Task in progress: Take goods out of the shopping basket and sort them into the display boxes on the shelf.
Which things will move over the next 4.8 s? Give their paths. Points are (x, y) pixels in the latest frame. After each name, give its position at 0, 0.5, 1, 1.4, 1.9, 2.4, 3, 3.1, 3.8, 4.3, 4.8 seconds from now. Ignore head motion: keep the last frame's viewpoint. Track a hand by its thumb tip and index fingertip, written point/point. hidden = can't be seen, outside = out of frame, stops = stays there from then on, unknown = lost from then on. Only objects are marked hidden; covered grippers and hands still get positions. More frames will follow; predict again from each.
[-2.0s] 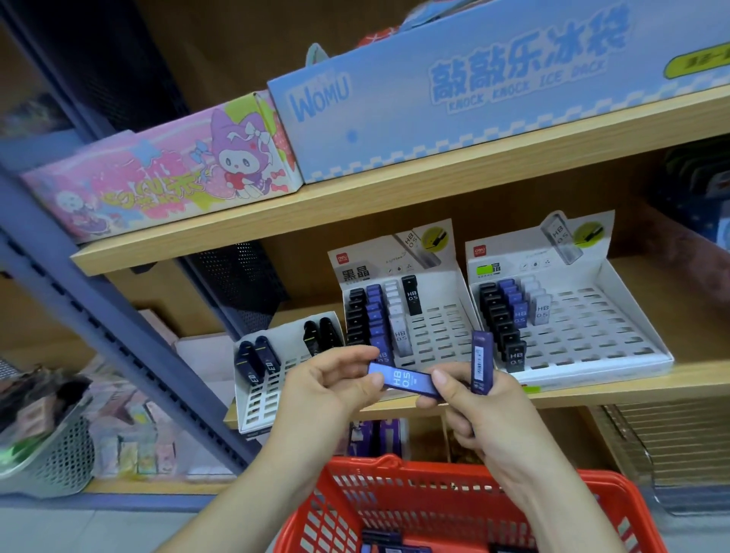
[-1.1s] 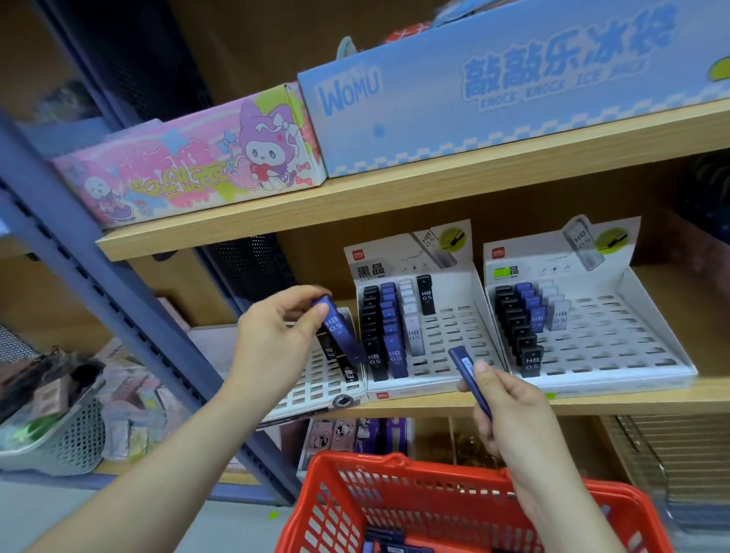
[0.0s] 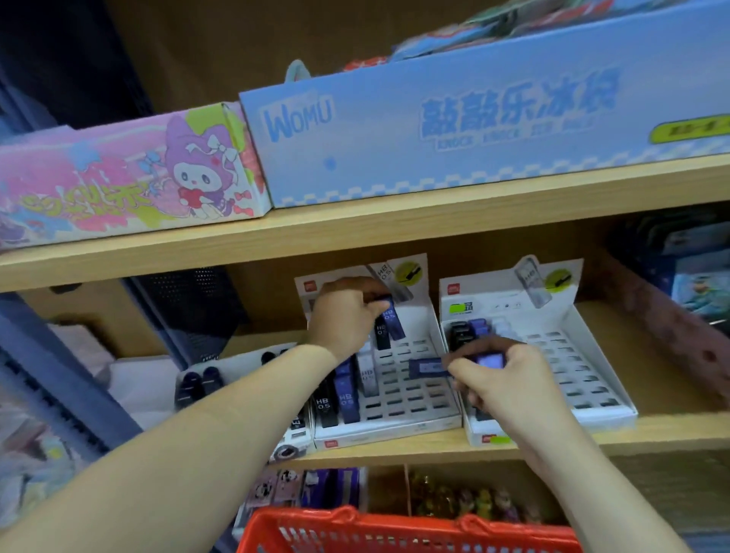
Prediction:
blue HB pencil lead case: (392, 320) (418, 321) (413, 320) (416, 318) (416, 318) hidden hidden hidden hidden hidden hidden
blue HB pencil lead case: (454, 365) (463, 350) (445, 349) (436, 351) (414, 339) (400, 327) stops
left hand: (386, 295)/(389, 291) (408, 302)/(409, 293) (399, 294)/(406, 286) (399, 299)/(415, 301) (390, 309)/(397, 296) (400, 297)/(401, 295) (402, 307)/(406, 299) (405, 309)/(407, 300) (408, 306)/(410, 303) (325, 524)/(351, 546) outside
right hand: (445, 362)/(448, 365) (463, 348)/(454, 340) (440, 371)/(436, 358) (440, 369)/(427, 354) (443, 367)/(427, 367) (410, 450)/(398, 405) (403, 481)/(397, 444) (404, 479)/(400, 443) (408, 459)/(403, 434) (433, 544)/(426, 532) outside

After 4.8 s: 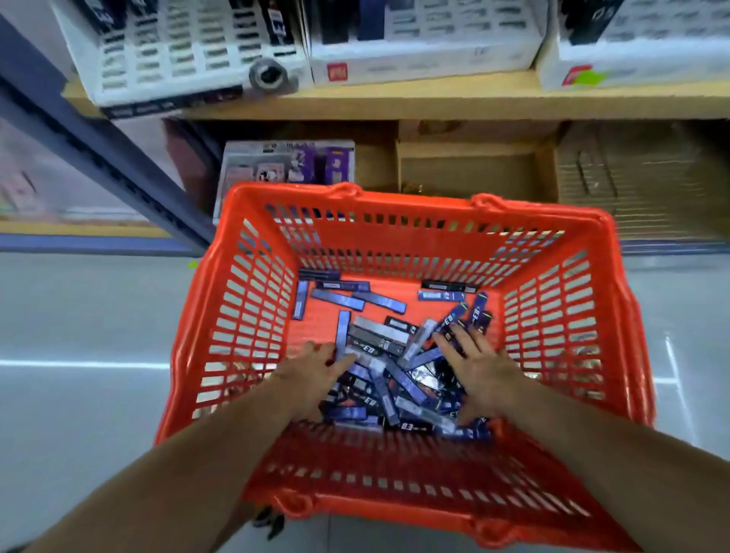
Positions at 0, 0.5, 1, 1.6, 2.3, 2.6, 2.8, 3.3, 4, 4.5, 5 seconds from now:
black HB pencil lead case: hidden hidden hidden hidden (387, 280) (361, 258) (357, 105) hidden outside outside outside
black rounded 2B lead case: hidden hidden hidden hidden hidden (466, 148) (470, 118) hidden outside (513, 3) (508, 11)
black HB pencil lead case: hidden hidden hidden hidden (471, 252) (505, 248) (523, 241) outside outside (512, 64) (520, 74)
left hand: (318, 412)/(353, 349) (328, 389)/(341, 347) (339, 348)/(329, 349) (406, 302)/(388, 311) (470, 191)/(441, 206) (500, 166)/(446, 165) outside unknown
right hand: (454, 424)/(436, 328) (402, 385)/(421, 324) (404, 373)/(411, 357) (403, 249)/(366, 268) (457, 135)/(390, 176) (475, 96)/(420, 130) outside/(393, 105) unknown

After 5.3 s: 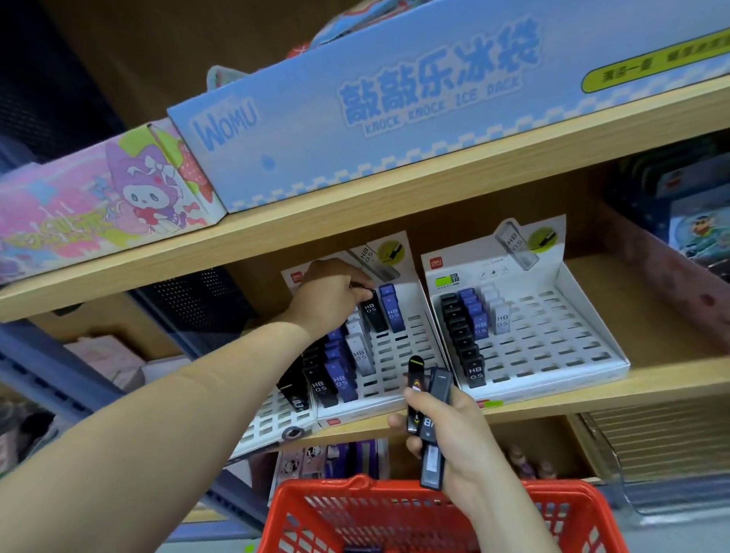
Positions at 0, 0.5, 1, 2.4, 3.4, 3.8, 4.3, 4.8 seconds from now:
black rounded 2B lead case: (414, 392) (412, 382) (398, 370) (267, 374) (273, 372) (273, 369) stops
black HB pencil lead case: hidden hidden hidden (359, 434) (340, 436) (333, 417) (355, 396) (370, 402)
black HB pencil lead case: (435, 430) (438, 428) (429, 418) (373, 480) (375, 477) (374, 467) (384, 456) (394, 482)
blue HB pencil lead case: hidden (455, 387) (446, 377) (370, 411) (364, 421) (374, 405) (393, 392) (394, 388)
left hand: (370, 289)/(372, 284) (367, 297)/(376, 292) (393, 332)/(400, 328) (259, 363)/(261, 354) (269, 379)/(271, 347) (310, 408)/(326, 387) (339, 410)/(338, 416) (351, 371)/(354, 367)
right hand: (401, 391)/(400, 384) (404, 386)/(413, 380) (392, 377)/(402, 371) (338, 421)/(338, 430) (332, 427)/(330, 419) (331, 412)/(337, 415) (351, 393)/(353, 398) (367, 378)/(349, 402)

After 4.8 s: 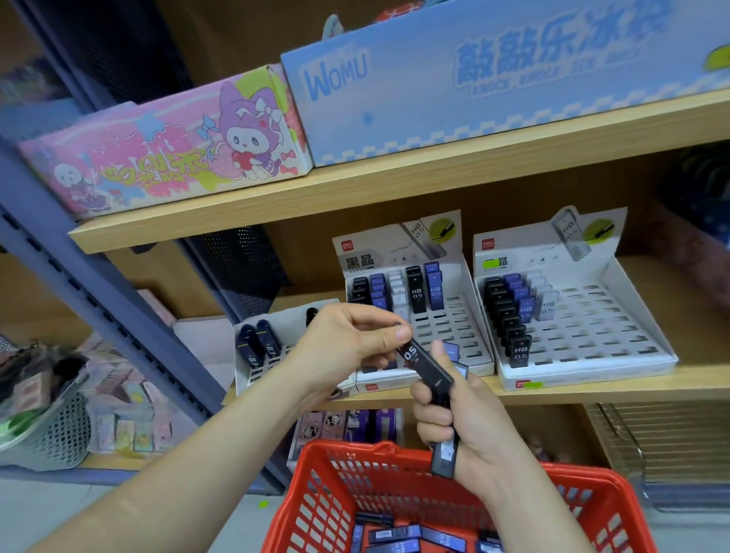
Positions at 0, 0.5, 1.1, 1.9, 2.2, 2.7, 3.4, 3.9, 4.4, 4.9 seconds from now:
black HB pencil lead case: (424, 365) (322, 348) (475, 333) (559, 273) (564, 275) (565, 280) (554, 277) stops
black HB pencil lead case: (447, 439) (439, 389) (545, 361) (635, 353) (624, 351) (615, 347) (533, 346) (292, 333) (386, 287) (419, 292)
blue HB pencil lead case: (451, 353) (456, 391) (573, 387) (654, 383) (644, 382) (645, 381) (569, 345) (447, 373) (447, 368) (454, 350)
left hand: (410, 333)/(412, 330) (310, 319)/(313, 320) (462, 315)/(471, 305) (563, 257)/(563, 256) (570, 249)/(573, 249) (554, 266)/(562, 263) (504, 300)/(509, 296) (269, 306)/(277, 297) (364, 266)/(368, 256) (419, 273)/(421, 264)
right hand: (426, 341)/(403, 363) (433, 352)/(408, 353) (544, 341)/(536, 353) (634, 345)/(629, 346) (628, 345)/(608, 339) (618, 345)/(610, 344) (547, 319)/(509, 333) (436, 343)/(411, 349) (453, 359)/(440, 356) (466, 350)/(461, 353)

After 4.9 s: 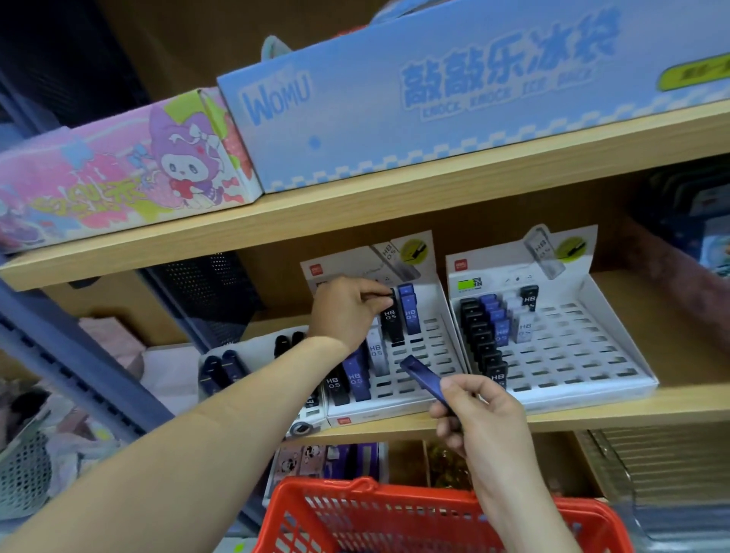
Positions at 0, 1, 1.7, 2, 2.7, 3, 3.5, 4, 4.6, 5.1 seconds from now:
blue HB pencil lead case: (428, 380) (439, 388) (410, 312) (412, 318) stops
left hand: (390, 297)/(392, 287) (446, 332)/(455, 328) (403, 287)/(407, 280) (412, 296)/(413, 285) (385, 416)/(396, 410) outside outside outside outside outside
right hand: (440, 381)/(435, 384) (434, 370)/(415, 368) (429, 401)/(418, 367) (427, 411)/(416, 370) (452, 472)/(435, 446) outside outside outside outside outside

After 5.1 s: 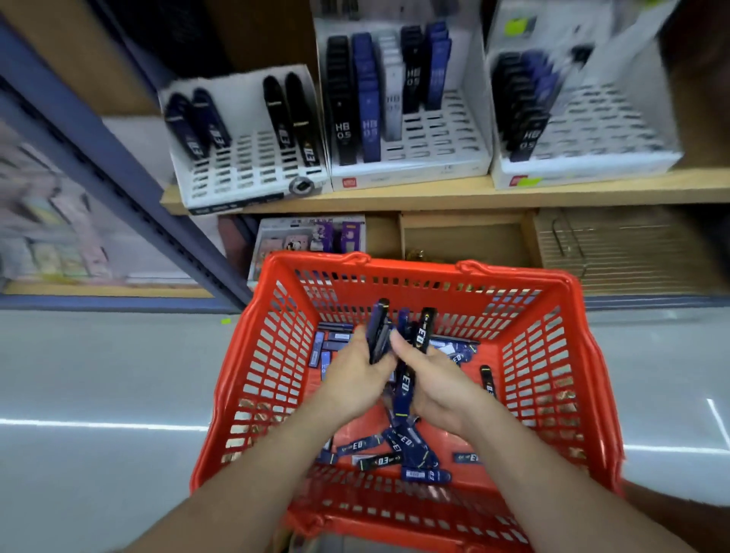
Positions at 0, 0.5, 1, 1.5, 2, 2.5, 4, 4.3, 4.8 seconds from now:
bunch of blue and black lead cases: (407, 356) (428, 343) (414, 336) (398, 331) (405, 307) (381, 247) (688, 104) (679, 145) (687, 146)
black HB pencil lead case: hidden hidden (377, 338) (359, 335) (336, 279) (311, 226) outside (606, 40) (591, 63)
left hand: (397, 346)/(388, 338) (425, 351)/(402, 330) (389, 345)/(396, 322) (336, 348)/(367, 319) (353, 260)/(370, 280) (300, 231)/(298, 210) outside (616, 13)/outside (606, 40)/(605, 29)
right hand: (386, 334)/(367, 344) (404, 314)/(382, 328) (383, 321)/(381, 317) (357, 364)/(363, 327) (376, 313)/(366, 296) (328, 247)/(343, 233) (653, 64)/(663, 64) (655, 111)/(667, 110) (664, 112)/(670, 113)

